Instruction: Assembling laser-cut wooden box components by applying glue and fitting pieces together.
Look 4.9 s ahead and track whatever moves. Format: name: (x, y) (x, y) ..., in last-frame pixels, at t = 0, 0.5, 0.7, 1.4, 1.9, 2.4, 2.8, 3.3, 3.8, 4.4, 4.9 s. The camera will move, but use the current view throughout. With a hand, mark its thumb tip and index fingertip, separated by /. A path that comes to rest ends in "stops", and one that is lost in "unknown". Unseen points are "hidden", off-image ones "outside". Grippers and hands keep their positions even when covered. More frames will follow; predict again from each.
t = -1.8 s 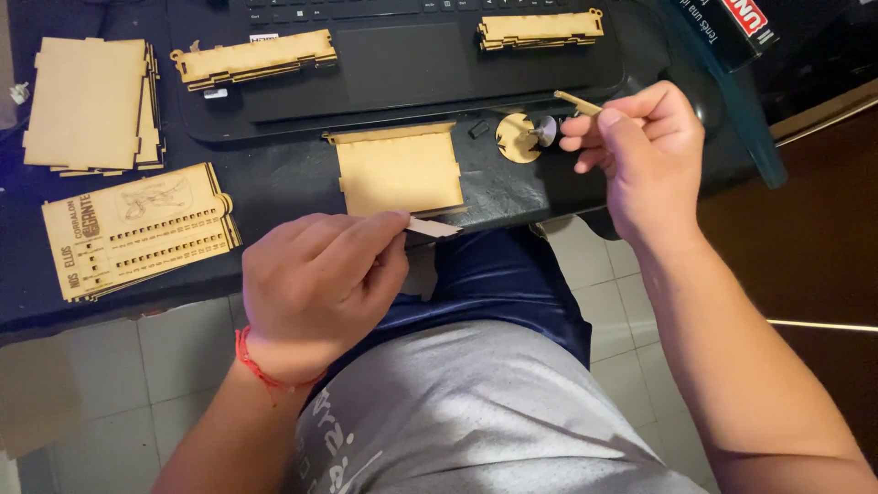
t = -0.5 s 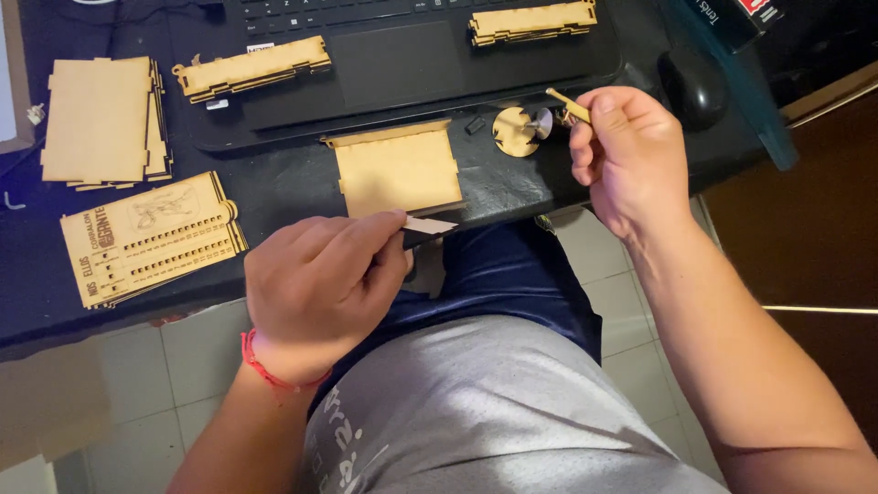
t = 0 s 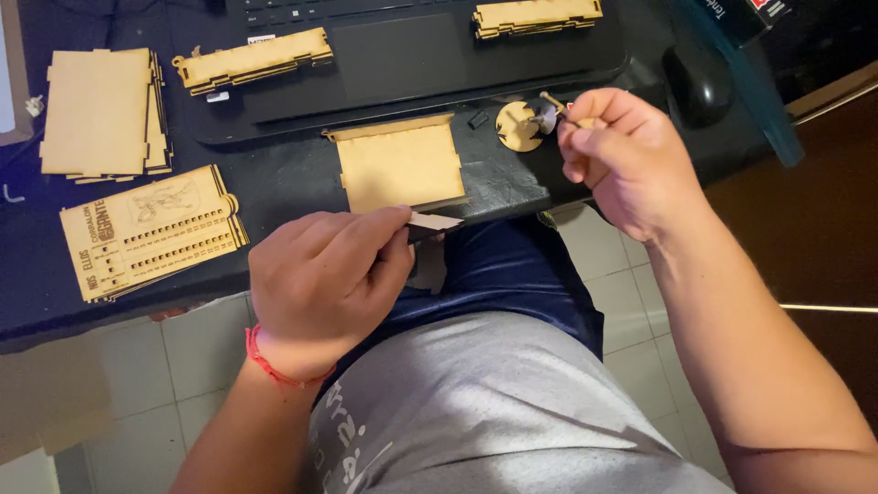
thin wooden glue applicator stick: (571, 117) (555, 127) (552, 127) (567, 113) (616, 232) (595, 224) (601, 221) (659, 193) (561, 250) (597, 194) (589, 196)
short tabbed wooden side panel: (431, 221) (428, 222) (423, 223) (449, 232) (501, 162) (513, 158) (512, 161) (504, 161) (505, 161) (477, 95) (515, 89)
left hand: (387, 218)/(401, 222) (385, 220)/(399, 224) (379, 220)/(395, 226) (408, 220)/(426, 219) (470, 170)/(492, 168) (484, 168)/(505, 164) (486, 171)/(503, 163) (477, 172)/(495, 167) (479, 177)/(498, 169) (466, 118)/(467, 129) (501, 106)/(492, 132)
right hand: (572, 137)/(572, 122) (563, 135)/(563, 132) (564, 133)/(560, 130) (580, 114)/(580, 150) (627, 233)/(618, 216) (610, 229)/(601, 217) (615, 226)/(607, 210) (667, 201)/(644, 200) (585, 254)/(574, 291) (607, 203)/(595, 239) (606, 206)/(577, 224)

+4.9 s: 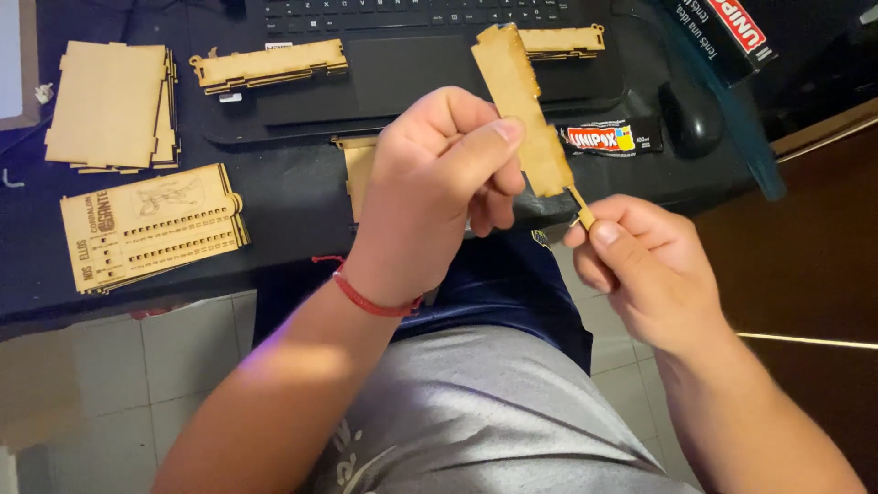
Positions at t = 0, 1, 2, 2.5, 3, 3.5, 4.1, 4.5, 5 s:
thin wooden glue applicator stick: (586, 215) (589, 214) (602, 218) (589, 227) (588, 229) (597, 230) (595, 223) (634, 204) (571, 234)
left hand: (510, 126)/(500, 149) (521, 133)/(506, 151) (521, 136)/(510, 154) (526, 138)/(513, 156) (523, 133)/(511, 152) (520, 139)/(510, 156) (523, 146)/(510, 163) (518, 146)/(505, 164) (515, 141)/(502, 159)
right hand: (602, 226)/(573, 242) (598, 222)/(577, 228) (609, 231)/(593, 219) (603, 238)/(576, 234) (605, 241)/(572, 243) (610, 235)/(585, 243) (608, 236)/(596, 226) (641, 217)/(619, 214) (592, 245)/(578, 245)

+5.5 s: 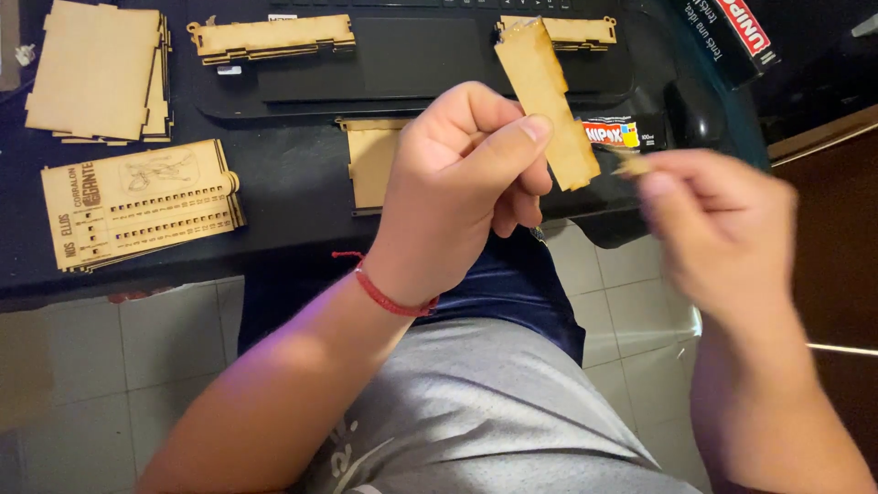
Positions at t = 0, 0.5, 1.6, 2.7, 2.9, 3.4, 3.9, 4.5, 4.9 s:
thin wooden glue applicator stick: (631, 165) (604, 150) (558, 160) stops
short tabbed wooden side panel: (547, 106) (438, 98) (328, 159) (321, 199) (325, 201) (334, 204) (346, 182) (355, 179) (364, 186)
partly assembled wooden box tray: (372, 163) (372, 163) (393, 165) (414, 184) (412, 185) (400, 190) (403, 193) (420, 188) (448, 182)
left hand: (536, 126)/(520, 141) (436, 122)/(422, 142) (317, 171)/(301, 204) (314, 202)/(303, 222) (319, 205)/(302, 225) (316, 203)/(300, 230) (332, 206)/(320, 212) (340, 199)/(335, 206) (348, 191)/(325, 209)
right hand: (653, 182)/(641, 172) (633, 162)/(615, 150) (415, 226)/(410, 177) (406, 229)/(414, 226) (408, 233)/(414, 228) (415, 231)/(422, 225) (422, 227)/(415, 228) (431, 230)/(418, 229) (448, 219)/(437, 239)

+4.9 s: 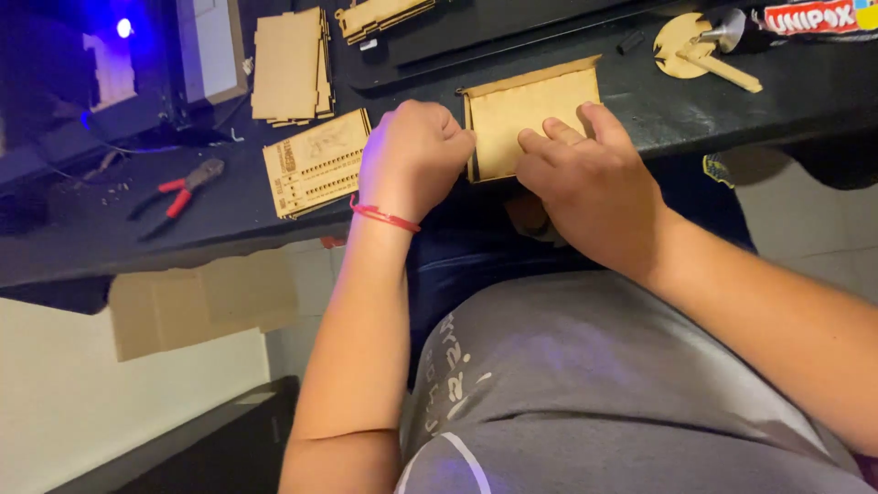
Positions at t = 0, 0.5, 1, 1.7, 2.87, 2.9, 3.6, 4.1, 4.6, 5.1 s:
short tabbed wooden side panel: (469, 134) (475, 126) (473, 126) (475, 120) (477, 118) (478, 118) (481, 120) (476, 121) (476, 120) (475, 113)
partly assembled wooden box tray: (532, 118) (543, 108) (543, 108) (552, 93) (552, 94) (552, 94) (558, 89) (546, 94) stops
left hand: (456, 142)/(435, 160) (464, 133)/(451, 161) (463, 131)/(456, 161) (467, 128)/(458, 157) (473, 119)/(460, 151) (474, 119)/(460, 151) (490, 120)/(476, 81) (448, 139)/(470, 81) (492, 182)/(465, 74) (494, 177)/(472, 77)
right hand: (554, 160)/(542, 182) (563, 161)/(544, 178) (566, 166)/(543, 178) (565, 138)/(556, 162) (552, 148)/(553, 168) (552, 149)/(553, 168) (568, 132)/(556, 160) (553, 147)/(544, 154) (544, 133)/(542, 141) (535, 146)/(542, 142)

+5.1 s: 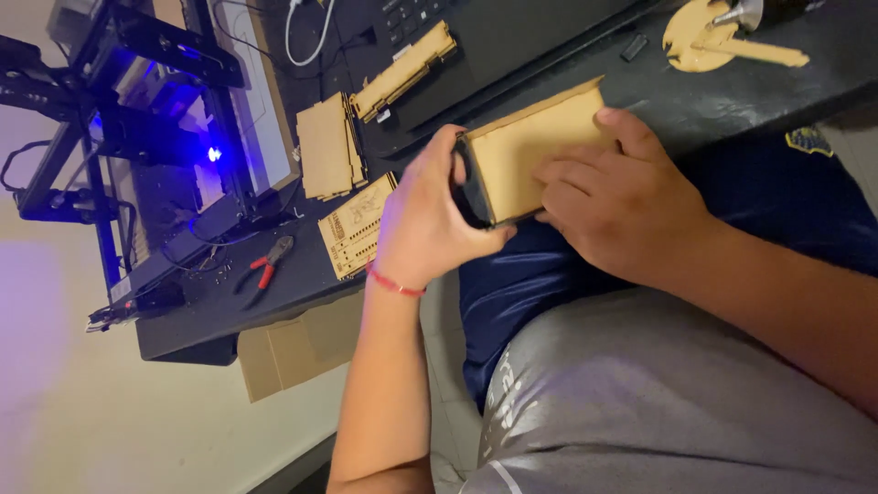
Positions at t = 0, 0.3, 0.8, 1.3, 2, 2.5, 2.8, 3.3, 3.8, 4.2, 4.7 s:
short tabbed wooden side panel: (477, 180) (452, 145) (458, 130) (463, 134) (454, 132) (399, 125) (381, 123) (373, 139) (365, 156) (334, 260) (414, 241)
partly assembled wooden box tray: (542, 151) (472, 145) (481, 133) (496, 135) (484, 129) (461, 139) (488, 145) (492, 154) (483, 162) (475, 206) (489, 205)
left hand: (508, 233)/(468, 148) (510, 204)/(425, 76) (537, 157)/(514, 121) (536, 151)/(526, 135) (535, 157)/(422, 70) (471, 136)/(379, 78) (390, 126)/(368, 84) (468, 176)/(380, 112) (480, 205)/(377, 128) (454, 352)/(325, 159) (480, 281)/(384, 152)
right hand: (540, 199)/(547, 194) (509, 210)/(518, 211) (541, 170)/(549, 176) (540, 160)/(554, 167) (543, 157)/(561, 163) (515, 182)/(526, 101) (583, 208)/(586, 75) (557, 225)/(607, 55) (556, 237)/(600, 51) (596, 291)/(684, 1) (606, 242)/(562, 64)

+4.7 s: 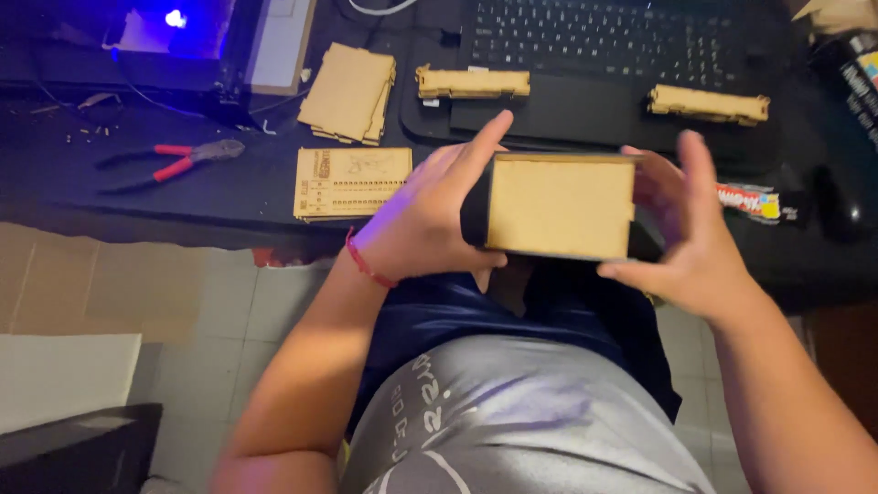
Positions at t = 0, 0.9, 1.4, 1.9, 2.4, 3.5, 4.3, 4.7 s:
short tabbed wooden side panel: (491, 202) (492, 186) (481, 184) (481, 184) (481, 184) hidden hidden hidden
partly assembled wooden box tray: (561, 206) (539, 184) (529, 227) stops
engraved wooden scoreboard lid: (351, 182) (351, 182) (351, 182) (360, 173) (537, 258) (536, 188) stops
left hand: (503, 266)/(505, 117) (492, 231)/(498, 143) (326, 154)/(281, 171) (349, 227)/(353, 132) (531, 314)/(528, 203) (478, 235)/(475, 243) (472, 230)/(476, 243) (475, 228)/(465, 240)
right hand: (610, 276)/(688, 138) (544, 238)/(541, 222) (552, 249)/(550, 231) (571, 304)/(567, 298) (576, 285)/(551, 268) (568, 204)/(546, 197) (565, 196)/(545, 192) (569, 195)/(545, 190)

